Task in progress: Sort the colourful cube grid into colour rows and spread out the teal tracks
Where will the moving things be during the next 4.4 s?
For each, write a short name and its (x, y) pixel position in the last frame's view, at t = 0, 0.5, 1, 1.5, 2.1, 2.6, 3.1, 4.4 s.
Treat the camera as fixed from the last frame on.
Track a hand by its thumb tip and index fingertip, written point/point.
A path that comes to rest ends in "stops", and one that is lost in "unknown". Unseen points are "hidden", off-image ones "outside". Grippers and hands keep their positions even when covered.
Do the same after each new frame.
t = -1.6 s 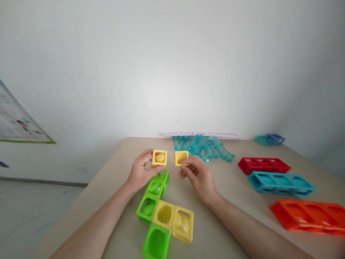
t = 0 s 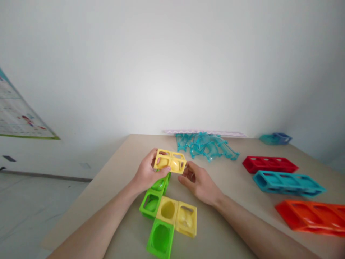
yellow cube: (163, 160) (164, 161) (163, 161) (160, 157) (157, 155) (159, 156) (163, 161) (154, 150)
yellow cube: (178, 163) (179, 165) (177, 164) (173, 159) (169, 155) (173, 156) (178, 164) (169, 150)
yellow cube: (168, 210) (168, 210) (171, 205) (185, 187) (183, 174) (181, 173) (188, 166) (189, 162)
yellow cube: (187, 219) (185, 218) (189, 218) (200, 203) (191, 189) (186, 189) (188, 182) (199, 149)
green cube: (160, 238) (160, 238) (162, 230) (176, 206) (186, 186) stops
left hand: (170, 168)/(166, 157) (169, 168)/(166, 159) (169, 167)/(165, 159) (166, 162)/(161, 157) (163, 158)/(155, 158) (166, 160)/(158, 158) (169, 165)/(162, 161) (159, 152)/(154, 146)
right hand: (179, 179)/(180, 169) (171, 219)/(176, 206) (175, 216)/(183, 203) (189, 196)/(196, 190) (182, 177)/(193, 179) (179, 177)/(188, 180) (185, 167)/(193, 173) (199, 157)/(202, 158)

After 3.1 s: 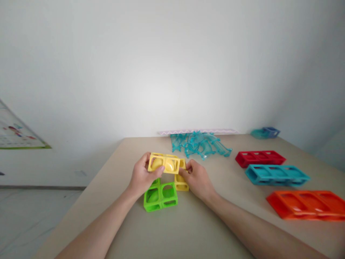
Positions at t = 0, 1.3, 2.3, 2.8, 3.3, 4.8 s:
yellow cube: (157, 163) (147, 152) (160, 166) (158, 171) (151, 165) (150, 185)
yellow cube: (172, 165) (162, 151) (170, 159) (167, 158) (157, 150) (156, 164)
yellow cube: (182, 181) (190, 148) (186, 151) (189, 151) hidden (169, 162)
left hand: (163, 166)/(156, 162) (152, 154)/(147, 149) (165, 175)/(154, 178) (162, 171)/(152, 173) (154, 159)/(154, 150) (153, 165)/(159, 155)
right hand: (179, 167)/(187, 172) (190, 156)/(194, 157) (179, 173)/(183, 155) (187, 162)/(188, 158) unknown

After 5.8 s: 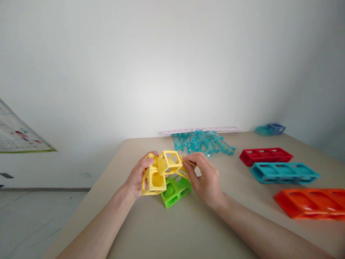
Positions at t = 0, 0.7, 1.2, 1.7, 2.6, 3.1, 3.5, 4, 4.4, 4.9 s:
yellow cube: (154, 181) (159, 193) (159, 181) (159, 186) (169, 181) (165, 185) (179, 184) (247, 135) (248, 143) (247, 140)
yellow cube: (153, 162) (153, 173) (153, 165) (152, 168) (158, 166) (154, 168) (168, 168) (242, 128) (247, 136) (246, 135)
yellow cube: (182, 169) (183, 174) (178, 166) (175, 179) (181, 167) (180, 173) (194, 173) (260, 136) (261, 142) (260, 139)
yellow cube: (170, 162) (172, 169) (165, 156) (168, 160) (170, 154) (168, 156) (183, 157) (253, 125) (256, 134) (258, 134)
green cube: (161, 180) (161, 180) (161, 180) (161, 180) (161, 180) (161, 180) (161, 180) (165, 181) (164, 178) (166, 174)
left hand: (156, 160)/(158, 156) (160, 170)/(160, 166) (156, 158)/(155, 157) (162, 164)/(160, 157) (170, 172)/(160, 153) (168, 169)/(157, 145) (168, 177)/(166, 151) (176, 184)/(183, 176) (173, 177)/(178, 170) (172, 172)/(171, 155)
right hand: (187, 165)/(183, 163) (187, 168)/(180, 161) (189, 170)/(187, 164) (182, 166)/(180, 166) (176, 180)/(181, 153) (176, 185)/(180, 155) (189, 164)/(186, 152) (254, 129)/(251, 122) (258, 135)/(249, 130) (249, 134)/(240, 123)

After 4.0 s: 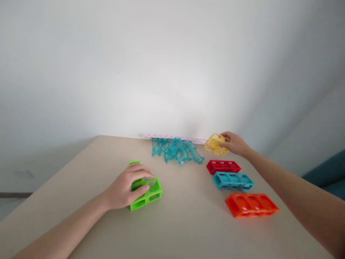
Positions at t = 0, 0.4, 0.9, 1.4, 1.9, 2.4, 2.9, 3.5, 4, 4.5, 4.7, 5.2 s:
yellow cube: (211, 141) (214, 148) stops
yellow cube: (219, 140) (220, 148) stops
green cube: (139, 198) (138, 198) (137, 194) (143, 186) (138, 189) (147, 192) (153, 189) (153, 182) (155, 189) (156, 194) (157, 192) (157, 188)
green cube: (137, 183) (136, 180) (139, 176) (143, 172) (140, 174) (142, 178) (148, 177) (150, 170) (145, 180) (144, 186) stops
green cube: (135, 165) (137, 168) (141, 165) (141, 162) (140, 163) (139, 167) (134, 158) (137, 173) (127, 178) (131, 180) (131, 180) (129, 186)
left hand: (148, 187)/(156, 179) (146, 180)/(152, 173) (146, 175)/(148, 158) (144, 166)/(144, 158) (144, 166)/(144, 159) (140, 162)/(139, 166) (133, 152)/(131, 158) (141, 163)/(139, 167) (139, 163)/(137, 166) (142, 163)/(144, 171) (143, 165)/(145, 171) (143, 177)/(149, 174)
right hand: (220, 143)/(218, 137) (222, 149)/(216, 143) (215, 147)/(210, 136) (143, 192)/(148, 178) (150, 197)/(148, 182) (154, 198)/(145, 179) (157, 193)/(151, 180) (158, 186)/(152, 173) (163, 186)/(150, 181) (159, 188)/(149, 187) (157, 188)/(149, 185) (155, 183)/(157, 180)

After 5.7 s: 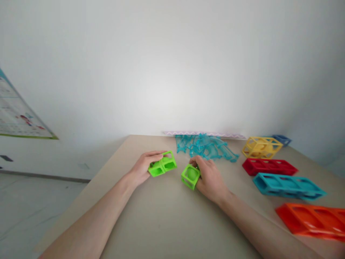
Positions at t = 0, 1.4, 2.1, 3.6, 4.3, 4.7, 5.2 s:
green cube: hidden hidden (194, 174) (190, 172) (190, 168) (194, 165) (188, 166)
green cube: (190, 176) (193, 167) (183, 168) (178, 157) (174, 151) (174, 153) (173, 164)
green cube: (169, 162) (172, 184) (170, 186) (171, 177) (169, 172) (175, 175) (185, 182)
green cube: (156, 169) (169, 167) (167, 168) (164, 162) (160, 157) (164, 163) (171, 179)
left hand: (165, 158)/(168, 153) (177, 172)/(177, 160) (177, 171)/(177, 161) (174, 163)/(173, 154) (170, 159)/(170, 151) (174, 164)/(169, 155) (181, 177)/(171, 163)
right hand: (196, 174)/(190, 166) (194, 169)/(195, 166) (187, 173)/(184, 170) (195, 170)/(197, 152) (195, 159)/(189, 163) (197, 158)/(193, 160) (192, 161)/(186, 162)

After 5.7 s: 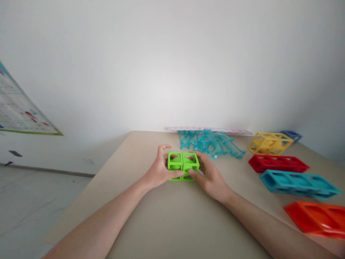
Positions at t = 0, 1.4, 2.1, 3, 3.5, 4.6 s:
green cube: (190, 162) (187, 162) (196, 169) (195, 168) (229, 127) (246, 144)
green cube: (176, 161) (173, 161) (181, 167) (181, 166) (217, 132) (231, 144)
green cube: (188, 175) (186, 174) (194, 180) (192, 179) (234, 138) (247, 137)
green cube: (175, 175) (173, 174) (181, 177) (179, 176) (221, 139) (234, 137)
pile of translucent teal tracks: (210, 143) (210, 143) (205, 142) (180, 143) (183, 143) (183, 143)
left hand: (184, 173)/(172, 150) (181, 174)/(175, 146) (183, 181)/(183, 161) (182, 181)/(183, 161) (182, 181)/(184, 160) (182, 174)/(185, 165)
right hand: (189, 170)/(190, 154) (188, 174)/(187, 155) (218, 143)/(221, 134) (186, 132)/(193, 132) (231, 136)/(220, 123) (245, 118)/(243, 117)

